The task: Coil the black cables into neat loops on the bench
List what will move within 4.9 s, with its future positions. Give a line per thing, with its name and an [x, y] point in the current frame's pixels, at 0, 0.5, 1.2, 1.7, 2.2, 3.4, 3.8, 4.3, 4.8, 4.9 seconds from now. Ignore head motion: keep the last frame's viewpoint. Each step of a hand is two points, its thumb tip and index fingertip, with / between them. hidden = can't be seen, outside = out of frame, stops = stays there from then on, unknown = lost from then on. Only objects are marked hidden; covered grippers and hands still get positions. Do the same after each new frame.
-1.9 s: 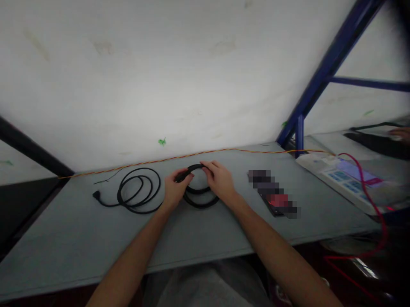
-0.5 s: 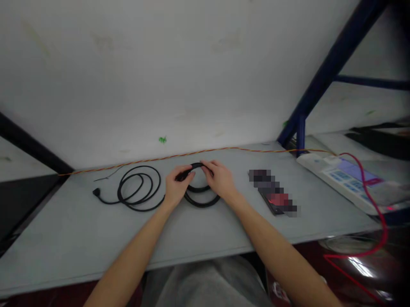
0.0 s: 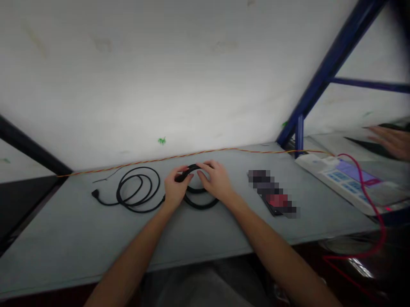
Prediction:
left hand: [193, 175]/[188, 167] [188, 176]/[189, 167] [190, 175]/[189, 167] [190, 176]/[191, 170] [192, 178]/[193, 167] [197, 178]/[201, 176] [200, 178]/[202, 177] [199, 177]/[201, 178] [198, 176]/[200, 177] [194, 173]/[196, 173]
right hand: [199, 172]/[196, 164] [191, 175]/[190, 167] [194, 174]/[193, 173] [195, 178]/[196, 178] [195, 179]/[197, 179] [197, 169]/[195, 167] [197, 168]/[195, 165] [203, 164]/[199, 162] stops

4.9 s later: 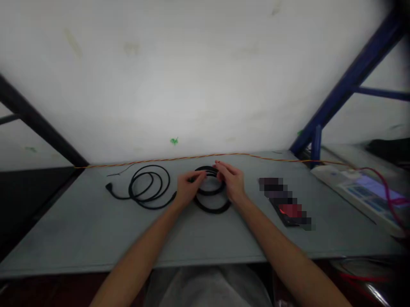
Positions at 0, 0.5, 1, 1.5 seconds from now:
thick black cable: [212, 190] [210, 191] [210, 190] [212, 181]
long black twist tie: [209, 173] [161, 152] [116, 173] [116, 174]
left hand: [206, 174]/[207, 174] [153, 158]/[154, 156] [114, 176]/[112, 172] [181, 161]/[183, 159]
right hand: [216, 165]/[214, 163] [211, 169]/[209, 166] [215, 179]/[215, 170] [223, 167]/[220, 167]

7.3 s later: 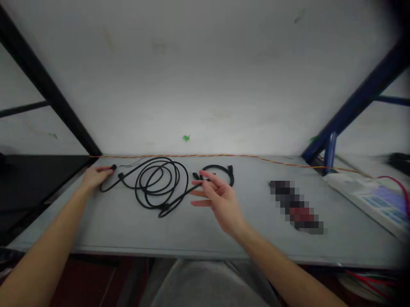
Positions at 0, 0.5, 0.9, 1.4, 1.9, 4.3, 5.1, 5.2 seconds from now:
thick black cable: [157, 188] [133, 209] [134, 210] [135, 202] stops
short black cable: [217, 175] [217, 175] [217, 175] [217, 175] [220, 175] [219, 185] stops
long black twist tie: hidden hidden hidden hidden hidden [136, 157] [235, 159] [236, 160]
bent black twist tie: [129, 165] hidden hidden hidden hidden [138, 156] [239, 157] [240, 158]
short black twist tie: hidden [208, 180] [208, 180] [212, 176] [214, 173] [232, 164] [242, 160] [242, 161]
left hand: [115, 171]/[112, 170] [125, 170]/[124, 168] [127, 167]/[126, 166] [162, 168]/[161, 166] [203, 183]/[203, 182] [131, 160]/[128, 160] [228, 161]/[228, 162] [230, 160]/[230, 162]
right hand: [204, 183]/[199, 174] [166, 220]/[168, 216] [165, 209]/[165, 202] [209, 176]/[206, 172] [218, 174]/[216, 173] [240, 163]/[239, 160] [251, 161]/[251, 157] [253, 160]/[254, 153]

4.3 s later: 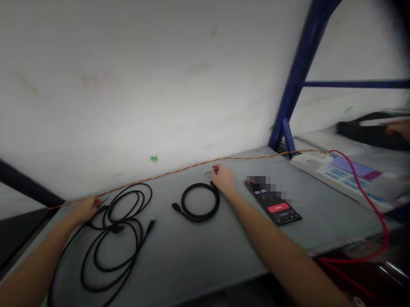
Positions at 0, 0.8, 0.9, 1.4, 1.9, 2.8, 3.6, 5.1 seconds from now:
short black cable: [200, 201] [200, 201] [200, 201] [202, 204] [200, 204] [197, 204] [197, 204] [191, 189]
long black twist tie: [102, 198] [209, 169] [210, 170] [208, 173] [205, 177] stops
bent black twist tie: [104, 196] [210, 167] [211, 168] [203, 175] stops
short black twist tie: [209, 173] [218, 167] stops
left hand: [99, 202]/[95, 203] [203, 173]/[204, 173] [205, 172]/[206, 173] [189, 195]/[192, 193] [183, 203]/[189, 203] [187, 196]/[188, 199] [181, 190]/[185, 192] [180, 192]/[182, 195]
right hand: [214, 172]/[213, 168] [224, 168]/[224, 162] [225, 167]/[225, 158] [193, 185]/[192, 186] [189, 205]/[186, 204] [190, 186]/[187, 181] [191, 183]/[195, 176] [204, 182]/[210, 189]

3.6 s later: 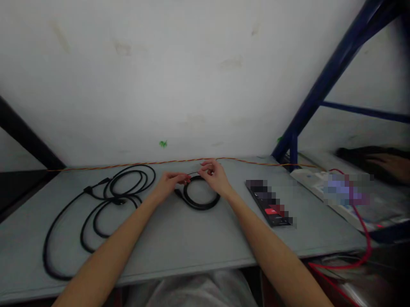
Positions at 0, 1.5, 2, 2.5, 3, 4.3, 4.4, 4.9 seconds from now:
short black cable: [201, 192] [197, 177] [198, 184] [192, 190] [182, 190] [182, 182] [183, 183] [179, 178]
short black twist tie: hidden hidden hidden [208, 188] [200, 187] [200, 184] [200, 185] [188, 186]
left hand: [188, 176]/[191, 179] [187, 178]/[188, 181] [188, 188]/[187, 189] [186, 204]/[191, 205] [198, 201]/[196, 200] [202, 190]/[198, 195] [202, 190]/[198, 195] [189, 176]/[188, 183]
right hand: [198, 172]/[202, 166] [211, 174]/[214, 181] [210, 184]/[214, 188] [209, 191]/[210, 193] [206, 190]/[203, 189] [197, 178]/[192, 177] [196, 183]/[190, 179] [191, 191]/[187, 188]

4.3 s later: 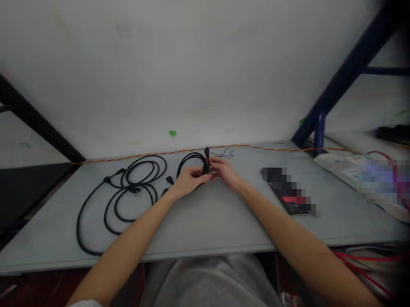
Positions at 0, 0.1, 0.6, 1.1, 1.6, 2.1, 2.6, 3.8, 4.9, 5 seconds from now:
short black cable: [193, 170] [193, 170] [189, 165] [193, 168] [196, 167] [209, 146] [203, 141] [167, 148] [187, 165] [187, 166]
short black twist tie: [211, 171] [211, 172] [199, 174] [213, 165] hidden hidden hidden [220, 162] stops
left hand: [213, 176]/[209, 182] [213, 177]/[209, 182] [199, 163]/[198, 170] [208, 174]/[199, 185] [214, 185]/[208, 187] [197, 160]/[198, 163] [188, 153]/[188, 156] [54, 147]/[61, 150] [175, 167]/[168, 161] [174, 166]/[169, 163]
right hand: [208, 165]/[202, 164] [207, 170]/[200, 167] [202, 178]/[198, 176] [215, 167]/[215, 168] [207, 160]/[208, 168] [232, 140]/[226, 146] [230, 138]/[221, 142] [297, 119]/[281, 122] [210, 155]/[209, 164] [204, 166]/[210, 166]

